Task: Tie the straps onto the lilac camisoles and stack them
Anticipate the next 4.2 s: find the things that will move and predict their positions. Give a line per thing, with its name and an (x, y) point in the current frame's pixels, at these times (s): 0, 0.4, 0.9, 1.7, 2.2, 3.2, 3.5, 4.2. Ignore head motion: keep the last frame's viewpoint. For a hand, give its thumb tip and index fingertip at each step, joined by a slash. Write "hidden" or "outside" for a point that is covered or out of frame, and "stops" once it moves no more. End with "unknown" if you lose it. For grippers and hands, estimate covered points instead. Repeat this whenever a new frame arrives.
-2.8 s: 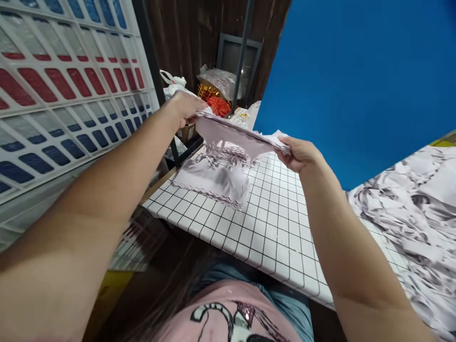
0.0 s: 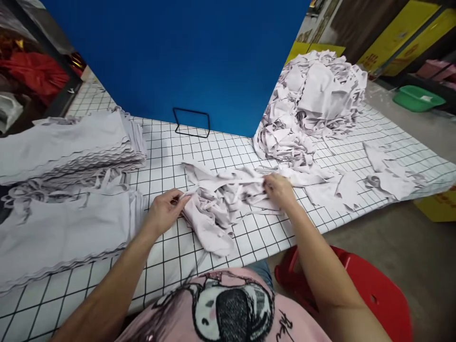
lilac camisole with loose straps: (212, 217) (203, 216) (208, 220) (201, 214) (199, 209) (193, 163) (198, 152) (195, 157)
crumpled lilac camisole: (239, 182) (223, 179) (248, 182) stops
left hand: (190, 198)/(185, 205) (189, 187)/(188, 194) (196, 218)/(208, 207) (178, 201)/(179, 205) (182, 185)/(185, 185) (168, 100)/(166, 122) (155, 66)/(153, 104) (200, 74)/(195, 90)
right hand: (266, 185)/(261, 181) (233, 195)/(226, 188) (219, 228)/(223, 223) (225, 201)/(229, 204) (206, 209)/(214, 204) (258, 90)/(256, 126) (258, 60)/(256, 112) unknown

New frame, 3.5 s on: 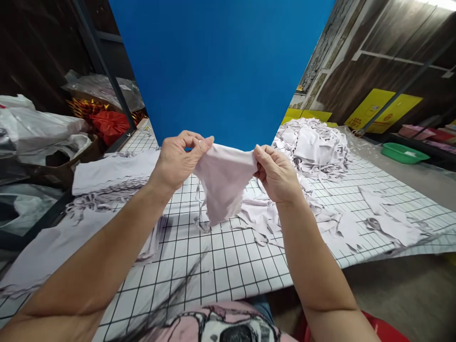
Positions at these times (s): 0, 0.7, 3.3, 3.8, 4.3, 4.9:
lilac camisole with loose straps: (224, 181) (221, 183) (218, 147) (211, 211) (219, 239) (214, 241)
left hand: (212, 142)/(205, 155) (230, 145)/(226, 150) (177, 127)/(176, 128) (171, 218)/(175, 219) unknown

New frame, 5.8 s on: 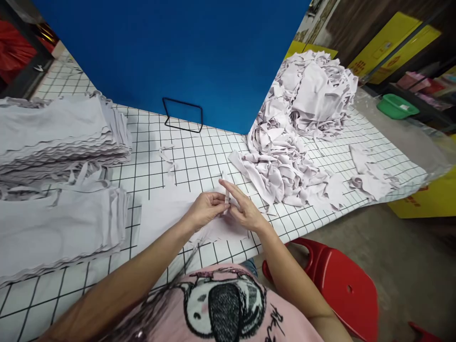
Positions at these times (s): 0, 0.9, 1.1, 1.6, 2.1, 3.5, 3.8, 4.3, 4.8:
lilac camisole with loose straps: (189, 217) (201, 219) (202, 219) (200, 220) (197, 220) stops
left hand: (235, 206)/(231, 202) (237, 180)/(234, 186) (235, 186)/(232, 187) (220, 193)/(221, 197) (217, 203)/(214, 201) (219, 201)/(214, 206) stops
right hand: (233, 207)/(222, 181) (232, 185)/(232, 189) (232, 181)/(231, 185) (221, 191)/(219, 190) (220, 194)/(221, 197) (216, 197)/(218, 201) stops

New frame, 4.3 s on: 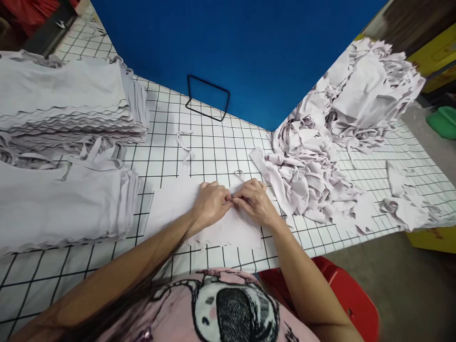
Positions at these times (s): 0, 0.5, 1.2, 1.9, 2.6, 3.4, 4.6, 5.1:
lilac camisole with loose straps: (207, 220) (206, 219) (209, 220) (208, 217) (208, 217) (205, 211) stops
left hand: (235, 203)/(229, 205) (233, 202)/(229, 205) (236, 201)/(229, 205) (234, 199)/(229, 204) (235, 199)/(232, 203) (233, 198)/(238, 182) (233, 198)/(239, 188) (232, 199)/(239, 189)
right hand: (234, 199)/(235, 202) (235, 200)/(236, 202) (239, 195)/(240, 202) (235, 193)/(239, 201) (245, 180)/(239, 182) (241, 155)/(241, 160) (238, 159)/(240, 157) (239, 164)/(236, 162)

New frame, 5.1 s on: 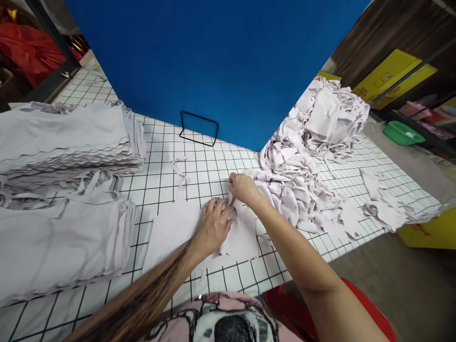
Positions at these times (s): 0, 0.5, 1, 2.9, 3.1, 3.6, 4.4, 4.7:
lilac camisole with loose straps: (201, 235) (201, 234) (200, 234) (198, 247) (203, 234) (194, 245) (197, 247) (198, 247)
left hand: (229, 219)/(234, 208) (230, 219)/(235, 208) (234, 220)/(237, 203) (195, 221)/(198, 208) (192, 219)/(197, 204) (177, 221)/(186, 213) (192, 239)/(191, 240) (190, 238)/(191, 239)
right hand: (232, 185)/(229, 183) (240, 180)/(242, 189) (226, 173)/(228, 176) (170, 238)/(173, 238) (187, 280)/(183, 281) (206, 219)/(186, 212) (186, 236)/(179, 231) (186, 236)/(182, 232)

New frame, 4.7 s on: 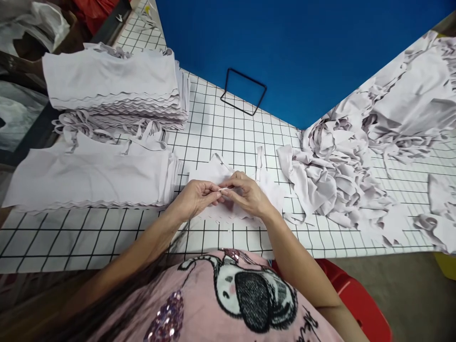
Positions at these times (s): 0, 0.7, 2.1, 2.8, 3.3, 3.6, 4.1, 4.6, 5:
lilac camisole with loose straps: (232, 204) (230, 196) stops
left hand: (226, 194)/(225, 197) (221, 184)/(218, 184) (221, 182)/(219, 183) stops
right hand: (223, 192)/(219, 188) (228, 173)/(227, 175) (225, 177)/(222, 180) (224, 178)/(222, 180) (224, 178)/(223, 179) (224, 177)/(223, 179) (224, 178)/(223, 180) (225, 179)/(222, 181) (233, 176)/(229, 186)

